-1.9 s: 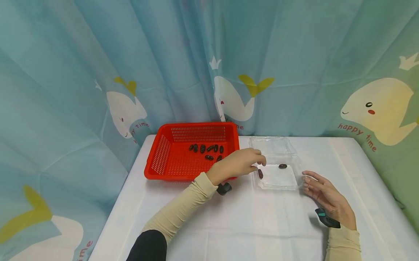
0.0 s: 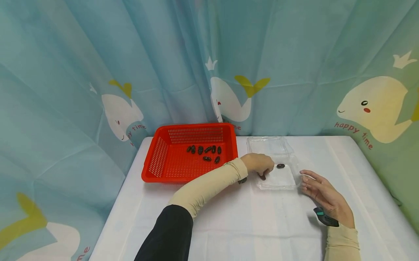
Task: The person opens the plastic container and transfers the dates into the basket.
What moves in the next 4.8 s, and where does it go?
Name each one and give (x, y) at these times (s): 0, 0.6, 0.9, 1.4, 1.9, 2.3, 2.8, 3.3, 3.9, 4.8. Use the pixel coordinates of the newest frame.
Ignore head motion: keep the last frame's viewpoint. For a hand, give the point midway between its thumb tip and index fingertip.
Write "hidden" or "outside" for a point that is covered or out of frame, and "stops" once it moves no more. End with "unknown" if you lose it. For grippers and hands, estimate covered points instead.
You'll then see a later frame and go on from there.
dark brown date: (263, 177) (267, 178) (265, 178) (266, 181) (269, 177) (277, 172) (279, 163) (262, 151) (236, 142) (210, 147)
left hand: (264, 177) (269, 178) (269, 176) (269, 182) (271, 178) (281, 171) (280, 162) (262, 150) (236, 140) (209, 143)

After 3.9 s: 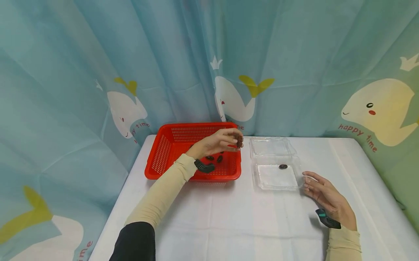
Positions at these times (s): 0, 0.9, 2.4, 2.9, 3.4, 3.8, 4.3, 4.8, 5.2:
dark brown date: (240, 141) (213, 146) (200, 156) stops
left hand: (240, 139) (212, 142) (201, 155) (201, 155) (200, 150) (210, 142) (234, 146) (261, 155) (277, 157)

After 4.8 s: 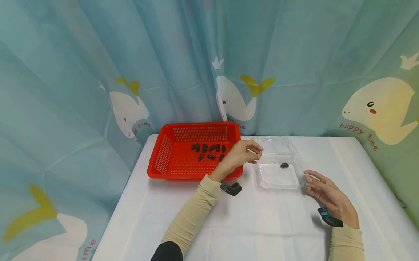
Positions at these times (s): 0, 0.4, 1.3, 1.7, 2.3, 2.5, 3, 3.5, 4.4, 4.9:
dark brown date: (284, 165) (284, 165) (286, 166) (287, 166) (292, 167) (294, 168) (296, 167) (297, 169) (296, 167) (287, 164)
left hand: (262, 154) (278, 155) (283, 165) (286, 166) (292, 169) (293, 169) (296, 169) (298, 170) (298, 166) (289, 162)

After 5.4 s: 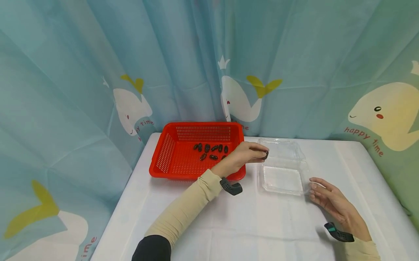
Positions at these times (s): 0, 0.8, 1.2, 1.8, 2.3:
dark brown date: (266, 155) (215, 147) (200, 150) (195, 155) hidden
left hand: (267, 153) (214, 145) (201, 147) (197, 153) unknown

